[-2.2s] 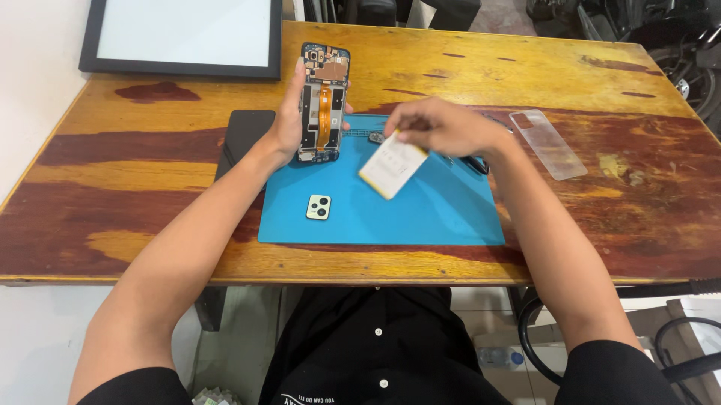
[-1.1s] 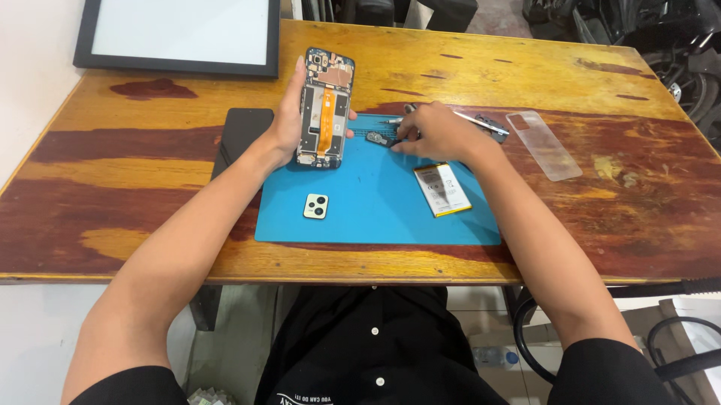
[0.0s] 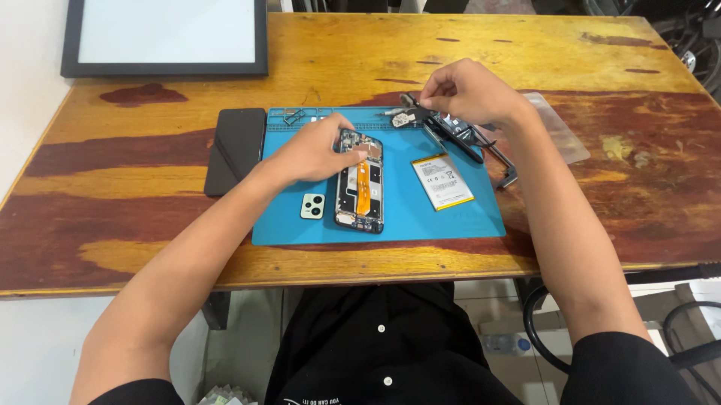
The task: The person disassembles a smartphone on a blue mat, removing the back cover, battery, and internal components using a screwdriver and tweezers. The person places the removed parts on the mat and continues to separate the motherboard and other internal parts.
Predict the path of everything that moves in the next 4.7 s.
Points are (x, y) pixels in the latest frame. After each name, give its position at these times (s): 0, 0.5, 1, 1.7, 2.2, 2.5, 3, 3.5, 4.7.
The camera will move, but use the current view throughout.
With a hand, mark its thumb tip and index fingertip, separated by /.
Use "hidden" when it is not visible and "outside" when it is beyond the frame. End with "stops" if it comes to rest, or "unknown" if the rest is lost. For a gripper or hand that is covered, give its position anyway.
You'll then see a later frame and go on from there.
small black speaker module: (410, 117) (382, 124) (376, 125) (373, 125) (357, 127) (353, 124) (367, 121) (372, 125) (390, 123)
left hand: (363, 158)/(348, 132) (370, 157)/(357, 119) (372, 145)/(366, 119) (367, 132)/(359, 122) (352, 121)/(345, 125) (347, 113)/(340, 115) (336, 124)/(327, 125) (319, 156)/(322, 147) (304, 151)/(305, 140)
right hand: (427, 103)/(425, 101) (397, 116)/(396, 117) (390, 115)/(391, 118) (383, 116)/(382, 122) (369, 116)/(368, 122) (367, 114)/(366, 120) (380, 111)/(381, 116) (385, 112)/(386, 115) (405, 111)/(404, 109)

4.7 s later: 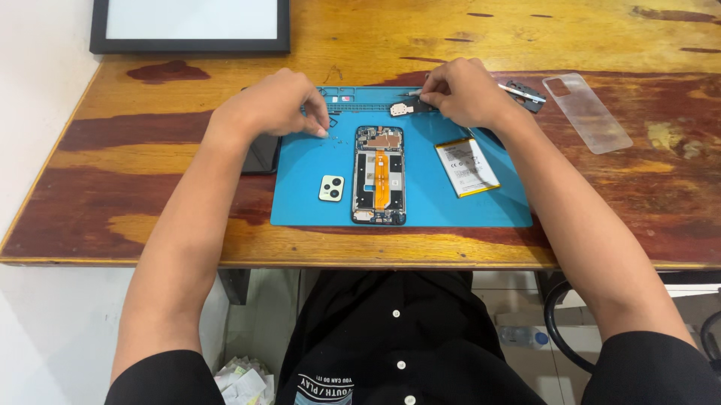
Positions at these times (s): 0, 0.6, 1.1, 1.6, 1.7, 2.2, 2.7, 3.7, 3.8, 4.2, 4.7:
left hand: (322, 136)/(323, 125) (324, 129)/(320, 123) (324, 137)/(326, 127) (330, 116)/(322, 120) (325, 111)/(316, 117) (330, 122)/(317, 122) (330, 138)/(327, 126) (343, 153)/(359, 150) (339, 149)/(355, 147) (341, 148)/(358, 147) (332, 132)/(334, 124)
right hand: (426, 96)/(425, 93) (453, 80)/(454, 76) (459, 77)/(457, 72) (459, 75)/(458, 71) (460, 74)/(459, 71) (450, 78)/(453, 75) (442, 77)/(447, 75) (406, 153)/(386, 147) (407, 152)/(386, 146) (404, 149)/(387, 143) (421, 119)/(414, 107)

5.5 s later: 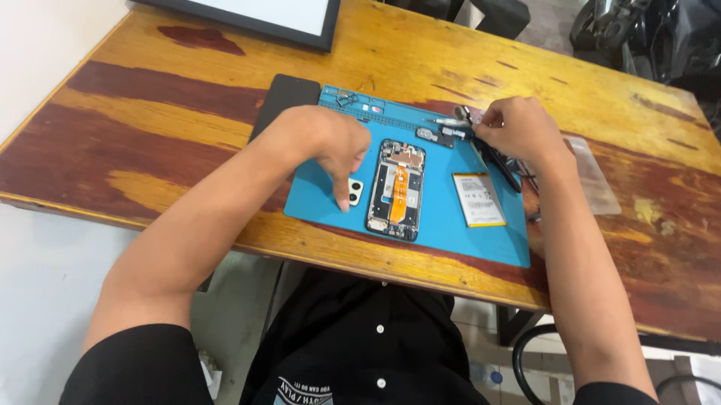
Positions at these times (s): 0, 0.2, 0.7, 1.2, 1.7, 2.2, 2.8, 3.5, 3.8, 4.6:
black cleaning brush: (492, 153) (493, 152) (489, 158) (485, 168) (481, 173) stops
flat metal pry tool: hidden hidden hidden hidden hidden hidden hidden (523, 132) (529, 133) (468, 120)
left hand: (338, 210)/(343, 167) (341, 205)/(344, 172) (352, 209)/(359, 169) (348, 159)/(352, 133) (396, 178)/(405, 136) (400, 173)/(407, 138) (358, 99)/(366, 81) (347, 113)/(346, 94) (368, 122)/(366, 101) (386, 149)/(404, 155)
right hand: (480, 129)/(488, 123) (479, 132)/(487, 128) (472, 148)/(479, 138) (468, 167)/(464, 156) (468, 136)/(467, 125) (479, 129)/(477, 120) (477, 125)/(476, 116) (514, 127)/(519, 120) (515, 120)/(520, 118) (470, 111)/(472, 106)

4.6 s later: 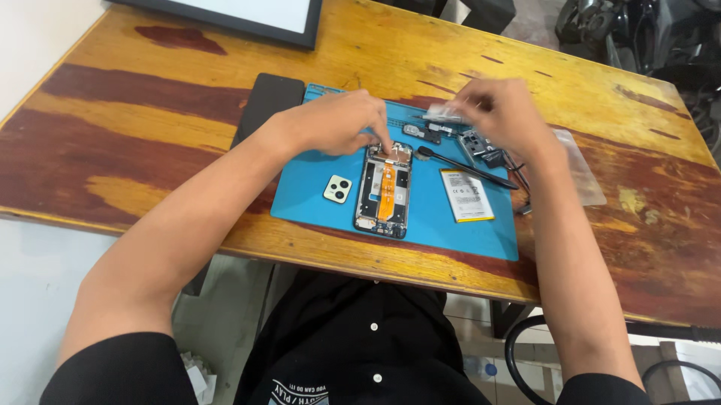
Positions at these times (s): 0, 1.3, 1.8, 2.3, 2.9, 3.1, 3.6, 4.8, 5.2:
flat metal pry tool: (451, 117) (421, 139) stops
right hand: (455, 108)/(457, 103) (403, 155)/(411, 147) (401, 153)/(414, 150) (401, 155)/(413, 152) (400, 154)/(412, 153) (399, 155)/(411, 151) (399, 156)/(412, 150) (398, 157)/(411, 149) (397, 154)/(413, 156)

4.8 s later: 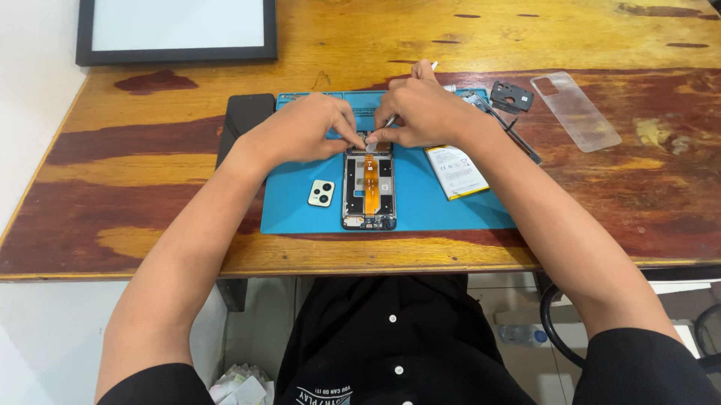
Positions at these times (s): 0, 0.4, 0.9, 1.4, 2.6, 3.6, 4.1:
flat metal pry tool: (391, 121) (393, 123) (396, 121) (399, 100) (379, 140) (370, 142) (422, 117)
left hand: (346, 150)/(366, 149) (346, 149)/(366, 149) (346, 148)/(366, 147) (349, 165)/(374, 174) (326, 197)/(354, 206) (351, 165)/(360, 130) (364, 161)/(382, 150)
right hand: (374, 146)/(387, 135) (373, 144)/(391, 142) (374, 138)/(399, 141) (390, 123)/(397, 99) (379, 163)/(379, 140) (382, 164)/(384, 137) (415, 126)/(415, 115)

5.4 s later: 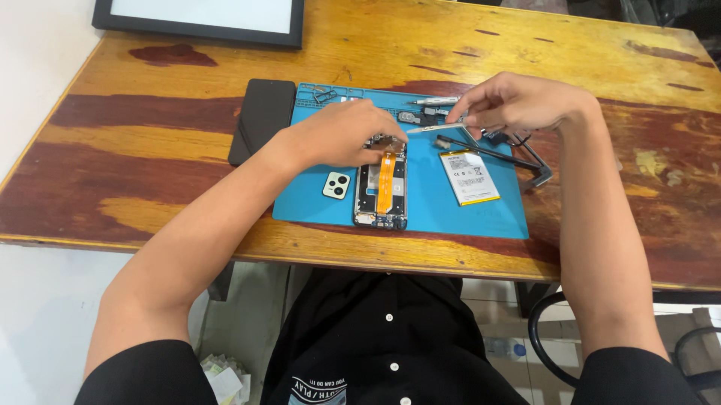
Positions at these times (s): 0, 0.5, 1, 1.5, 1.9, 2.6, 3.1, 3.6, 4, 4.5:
flat metal pry tool: (447, 126) (445, 129) (443, 130) (442, 129) (442, 132) (442, 102) (410, 114) (404, 116) (414, 124) (398, 125)
left hand: (378, 158)/(400, 146) (378, 158)/(401, 150) (377, 159)/(401, 151) (379, 159)/(403, 150) (380, 157)/(398, 134) (381, 156)/(394, 133) (361, 157)/(366, 125) (361, 172)/(370, 128) (359, 172)/(364, 124) (361, 174)/(360, 126)
right hand: (468, 126)/(449, 127) (466, 128)/(446, 128) (464, 128)/(451, 130) (459, 127)/(448, 130) (473, 130)/(445, 130) (450, 118)/(454, 118) (409, 144)/(408, 131) (417, 141)/(414, 138) (409, 152)/(410, 147) (399, 157)/(401, 129)

